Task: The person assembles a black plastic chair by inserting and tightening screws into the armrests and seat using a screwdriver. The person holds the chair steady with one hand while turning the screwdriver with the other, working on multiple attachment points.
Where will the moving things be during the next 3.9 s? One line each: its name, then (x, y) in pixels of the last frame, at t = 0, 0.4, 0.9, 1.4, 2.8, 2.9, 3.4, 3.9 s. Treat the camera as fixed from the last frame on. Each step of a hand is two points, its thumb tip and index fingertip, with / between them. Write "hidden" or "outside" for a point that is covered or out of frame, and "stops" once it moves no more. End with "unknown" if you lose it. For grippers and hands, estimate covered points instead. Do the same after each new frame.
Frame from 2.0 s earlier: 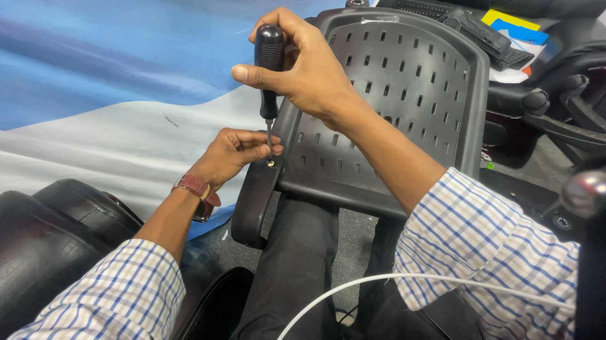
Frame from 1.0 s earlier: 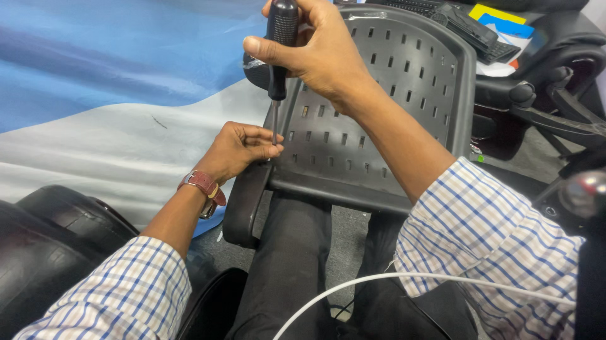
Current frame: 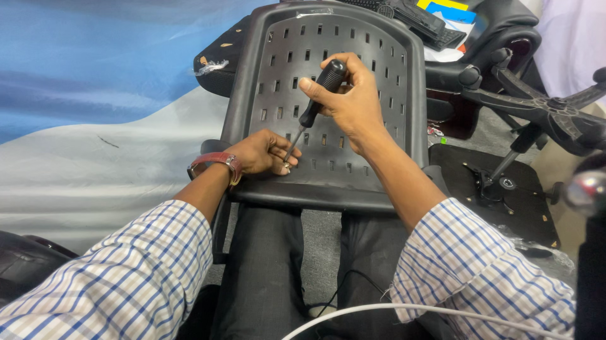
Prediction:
black-handled screwdriver: (314, 107) (319, 101) (273, 99) (231, 101) (230, 104) (229, 105) (226, 104) (220, 106)
brass screw: (286, 167) (282, 169) (272, 171) stops
brass screw: hidden hidden (234, 158) (234, 158) (229, 163) (228, 162) (223, 163) (221, 164)
black plastic armrest: (222, 212) (222, 212) (222, 212) (222, 212) (210, 216) (209, 215) stops
black slotted plastic chair back: (327, 109) (327, 109) (327, 109) (327, 109) (315, 112) (315, 110) stops
left hand: (285, 173)/(298, 157) (281, 168)/(295, 145) (223, 148)/(236, 126) (219, 153)/(222, 129) (216, 159)/(227, 163) (217, 157)/(230, 162) (211, 160)/(224, 167) (212, 161)/(220, 166)
right hand: (301, 84)/(321, 71) (308, 77)/(328, 64) (257, 80)/(275, 60) (205, 91)/(220, 63) (204, 93)/(220, 61) (204, 95)/(218, 61) (199, 95)/(214, 60) (193, 96)/(209, 61)

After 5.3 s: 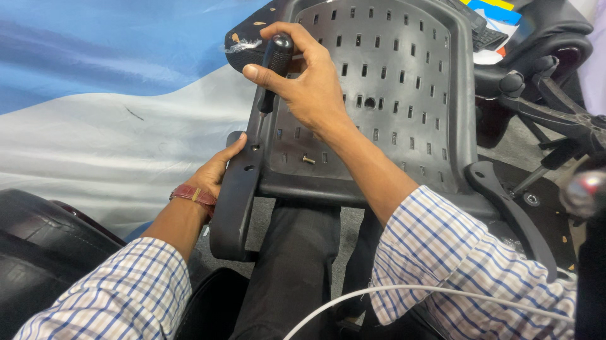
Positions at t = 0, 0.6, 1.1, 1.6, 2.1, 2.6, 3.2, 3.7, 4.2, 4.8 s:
black-handled screwdriver: (270, 88) (263, 88) (253, 84) (253, 83) (253, 80) (248, 81) (259, 84) (216, 95) hidden hidden
black plastic armrest: (237, 196) (228, 195) (226, 194) (235, 197) (240, 199) (239, 199) (242, 197) (244, 196) (251, 206) (245, 200)
black slotted plastic chair back: (367, 95) (365, 96) (369, 98) (371, 99) (373, 97) (371, 97) (371, 95) (371, 95) (378, 104) (378, 104)
left hand: (244, 136)/(255, 150) (244, 141)/(253, 148) (246, 140)/(252, 147) (250, 141)/(255, 150) (252, 142)/(257, 151) (252, 142)/(255, 151) (252, 141)/(257, 152) (251, 136)/(259, 149) (239, 126)/(254, 145) (228, 132)/(252, 156)
right hand: (243, 77)/(261, 37) (243, 84)/(251, 30) (233, 77)/(254, 27) (228, 73)/(245, 21) (246, 52)/(247, 4) (218, 53)/(231, 12) (229, 66)/(257, 23) (253, 86)/(250, 49) (201, 168)/(200, 156) (201, 135)/(205, 137)

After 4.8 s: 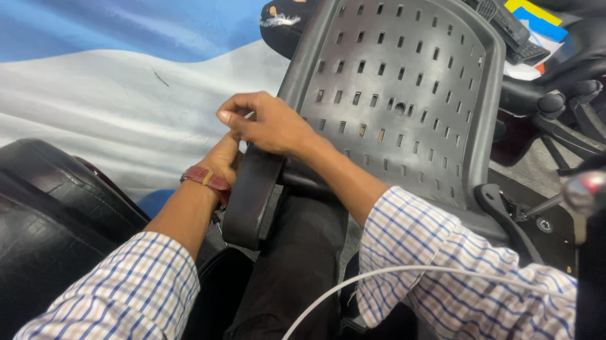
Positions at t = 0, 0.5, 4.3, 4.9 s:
black-handled screwdriver: hidden (203, 202) (179, 160) (207, 154)
left hand: (247, 117)/(267, 144) (201, 189)/(209, 190) (187, 157)/(193, 156) (221, 184)/(223, 177)
right hand: (221, 117)/(224, 120) (204, 115)/(210, 118) unknown

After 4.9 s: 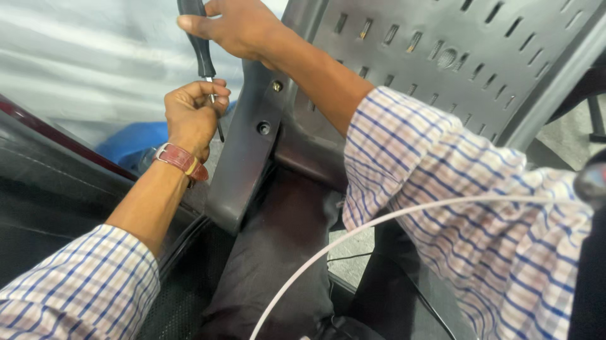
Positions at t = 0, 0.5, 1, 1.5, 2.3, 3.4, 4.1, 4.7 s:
black-handled screwdriver: (205, 64) (239, 41) (273, 14) outside (302, 4) outside (283, 11) (265, 8)
brass screw: (277, 86) (277, 86) (277, 86) (277, 86) (277, 86) (272, 67) (269, 75) (267, 77)
black plastic armrest: (248, 146) (238, 153) (241, 148) (251, 134) (239, 131) (249, 137) stops
black slotted plastic chair back: (443, 52) (443, 52) (403, 27) (419, 26) (417, 18) (406, 20) stops
left hand: (223, 104)/(226, 95) (239, 95)/(215, 99) (248, 92)/(251, 107) (258, 79)/(265, 89) (251, 73)/(262, 92) (262, 74)/(261, 88) (265, 80)/(265, 98) (265, 78)/(266, 97)
right hand: (184, 22)/(207, 22) (222, 14)/outside outside outside outside outside outside outside

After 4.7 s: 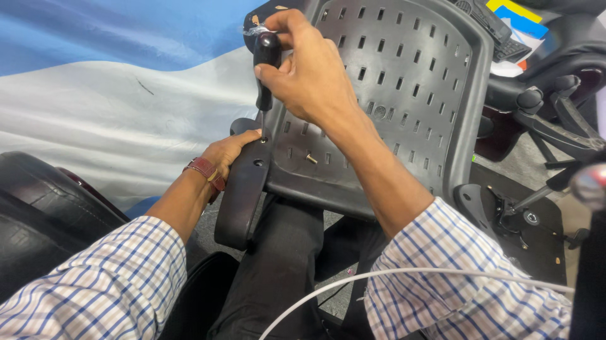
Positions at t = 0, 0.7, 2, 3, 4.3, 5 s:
black-handled screwdriver: (265, 85) (282, 90) (276, 81) (279, 82) (282, 84) (271, 82)
left hand: (261, 131)/(260, 147) (265, 130)/(262, 147) (263, 131)/(265, 148) (262, 134)/(264, 147) (272, 163)/(251, 150) (274, 157)/(250, 148)
right hand: (259, 67)/(272, 33) (257, 57)/(290, 50) (264, 64)/(288, 13) (269, 68)/(296, 16) (277, 67)/(298, 20) (265, 76)/(269, 15)

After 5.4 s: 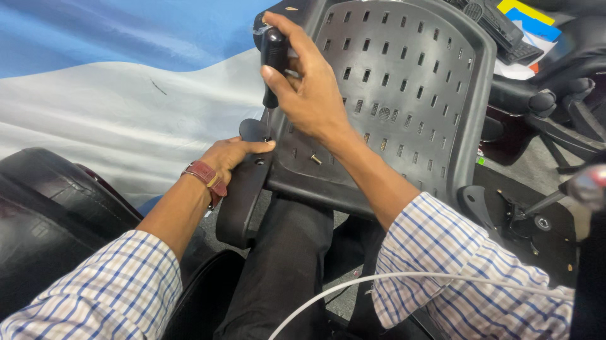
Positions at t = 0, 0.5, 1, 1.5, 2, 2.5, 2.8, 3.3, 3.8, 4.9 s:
black-handled screwdriver: (272, 83) (279, 92) (283, 90) (319, 89) (325, 130) (326, 135) (328, 128) (326, 119) (316, 101) (285, 92)
left hand: (272, 147)/(260, 152) (269, 150)/(261, 159) (268, 150)/(261, 158) (257, 138)/(248, 147) (257, 141)/(250, 136) (271, 146)/(246, 140) (275, 150)/(247, 140) (247, 139)/(251, 156) (251, 129)/(257, 140) (253, 130)/(256, 142)
right hand: (262, 74)/(268, 17) (263, 77)/(276, 36) (279, 74)/(290, 34) (331, 64)/(353, 40) (331, 119)/(366, 116) (335, 122)/(370, 128) (335, 114)/(372, 106) (336, 103)/(374, 97) (317, 85)/(366, 59) (265, 89)/(298, 39)

